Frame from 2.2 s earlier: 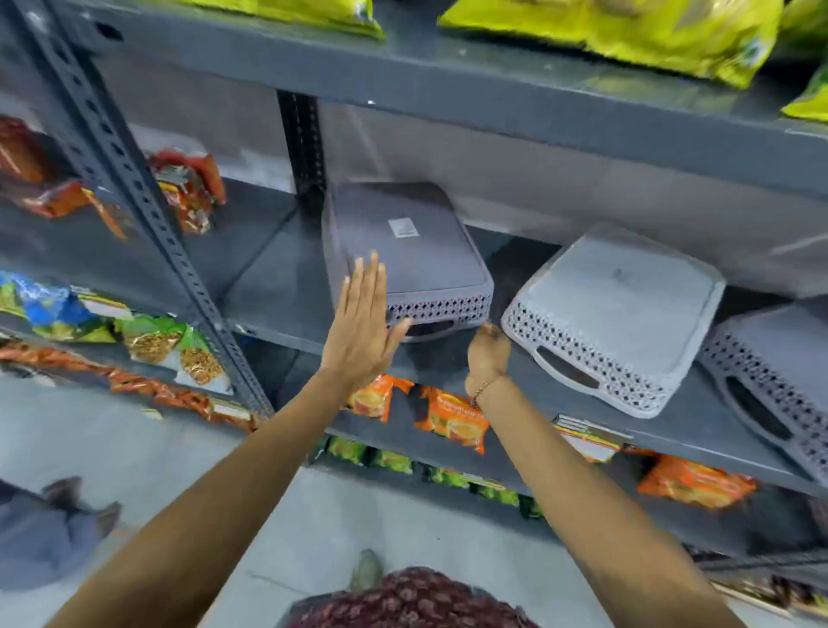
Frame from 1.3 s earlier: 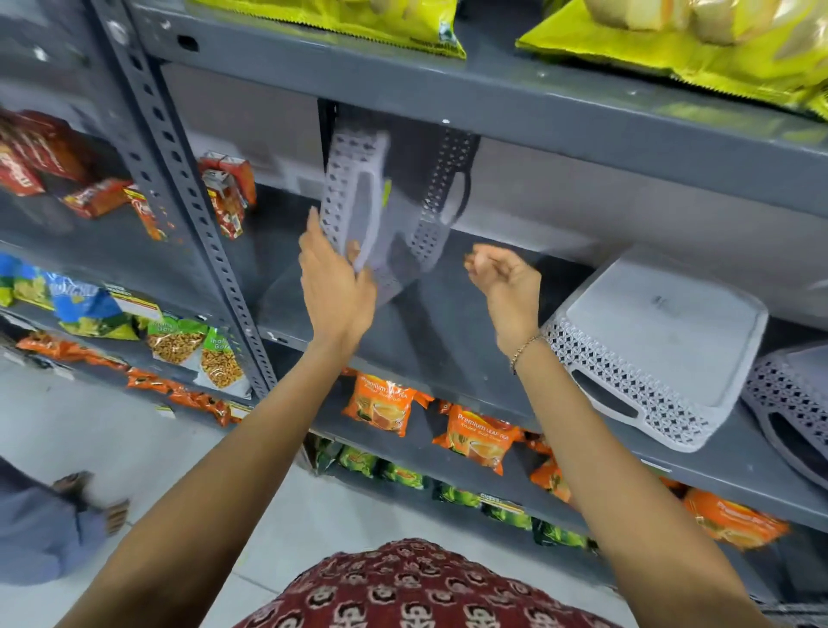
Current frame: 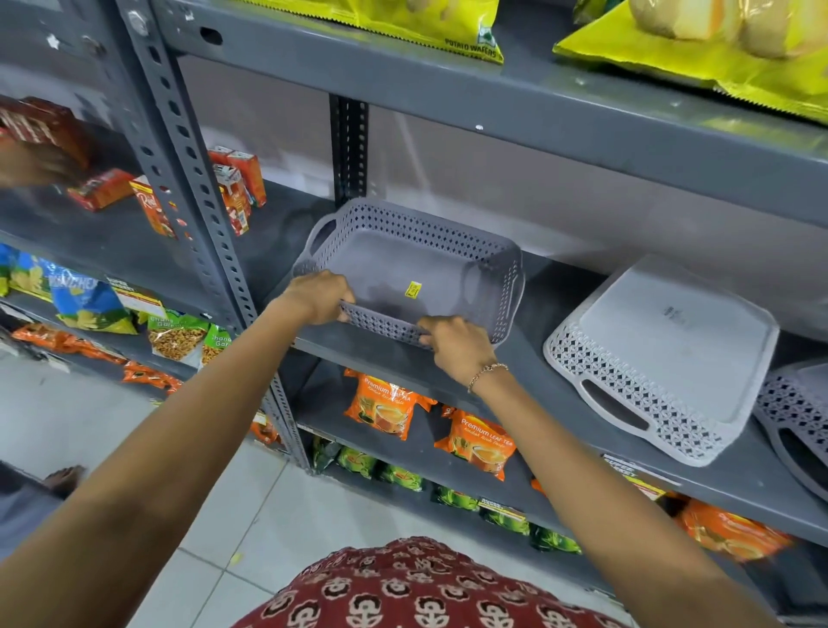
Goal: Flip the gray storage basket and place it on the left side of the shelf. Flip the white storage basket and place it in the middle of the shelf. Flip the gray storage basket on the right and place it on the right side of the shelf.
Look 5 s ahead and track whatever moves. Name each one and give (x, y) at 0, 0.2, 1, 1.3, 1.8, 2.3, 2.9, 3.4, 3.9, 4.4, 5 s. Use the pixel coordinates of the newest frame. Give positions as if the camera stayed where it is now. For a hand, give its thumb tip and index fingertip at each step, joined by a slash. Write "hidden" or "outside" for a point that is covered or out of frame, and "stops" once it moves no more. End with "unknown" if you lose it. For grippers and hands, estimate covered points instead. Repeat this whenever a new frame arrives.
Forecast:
gray plastic storage basket: (409, 273) (410, 272) (367, 260) stops
white plastic storage basket: (662, 355) (662, 355) (662, 355) (676, 355) (685, 325) (653, 353) (647, 343) (632, 346) (624, 347) stops
gray plastic storage basket: (800, 417) (800, 417) (800, 417) (800, 417) (800, 417) (800, 417) (800, 417) (800, 417) (800, 417) (800, 417) (750, 396)
left hand: (345, 317)/(343, 323) (347, 322)/(350, 321) (633, 427)/(673, 356) (636, 454)/(675, 366) (693, 327)/(643, 303) (648, 356)/(589, 332) (648, 427)/(634, 413) (569, 393)/(575, 380) (615, 399)/(619, 382) outside outside
right hand: (434, 338)/(425, 332) (423, 337)/(421, 329) (774, 458)/(774, 461) (736, 453)/(731, 453) (804, 422)/(785, 393) (743, 413)/(725, 394) (722, 407)/(707, 404) (670, 414)/(649, 406) (697, 409)/(682, 398) outside outside

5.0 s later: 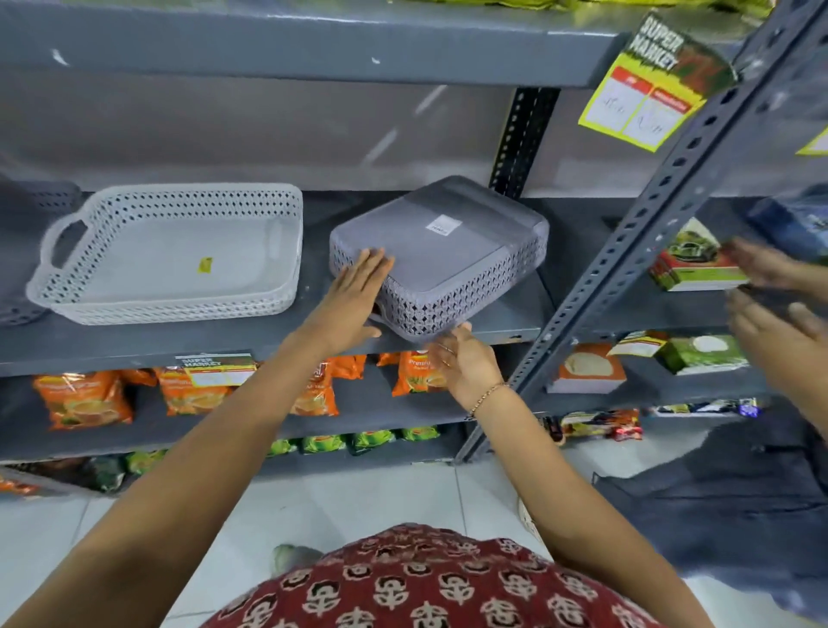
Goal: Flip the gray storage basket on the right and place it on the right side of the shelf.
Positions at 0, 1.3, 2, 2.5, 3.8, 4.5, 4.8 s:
white plastic storage basket: (179, 253) (179, 253) (179, 253) (179, 253) (197, 248) (196, 253) (193, 254)
gray plastic storage basket: (440, 255) (427, 244) (420, 246) (420, 245) (434, 246) stops
left hand: (380, 331)/(387, 256) (416, 262)/(387, 235) (352, 305)/(365, 298) (360, 307)/(369, 278) (265, 309)/(279, 299) (264, 310)/(280, 298) (269, 315)/(279, 299)
right hand: (458, 324)/(437, 329) (474, 292)/(465, 279) (426, 297)/(420, 289) (425, 299)/(420, 294) (428, 304)/(424, 301) stops

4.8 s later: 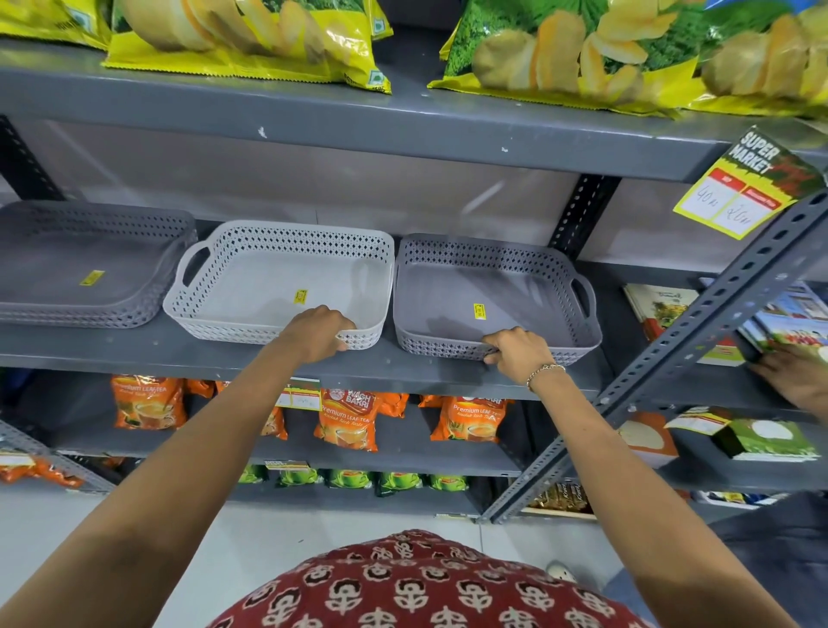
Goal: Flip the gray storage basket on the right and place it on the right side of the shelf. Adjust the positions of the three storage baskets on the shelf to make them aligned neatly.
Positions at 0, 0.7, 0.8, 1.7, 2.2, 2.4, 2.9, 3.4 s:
gray plastic storage basket: (80, 263) (80, 263) (80, 263) (115, 274) (99, 272) (92, 272) (71, 269) (71, 269)
left hand: (342, 346)/(351, 332) (212, 326)/(216, 304) (167, 328)/(171, 298) (86, 325)/(119, 320) (86, 322)/(125, 312) (89, 323)/(124, 314) (186, 298)/(197, 276) (353, 346)/(353, 323)
right hand: (490, 358)/(485, 346) (297, 321)/(296, 313) (257, 321)/(258, 314) (232, 333)/(230, 329) (230, 329)/(227, 328) (229, 329)/(227, 327) (226, 309)/(234, 296) (432, 336)/(438, 324)

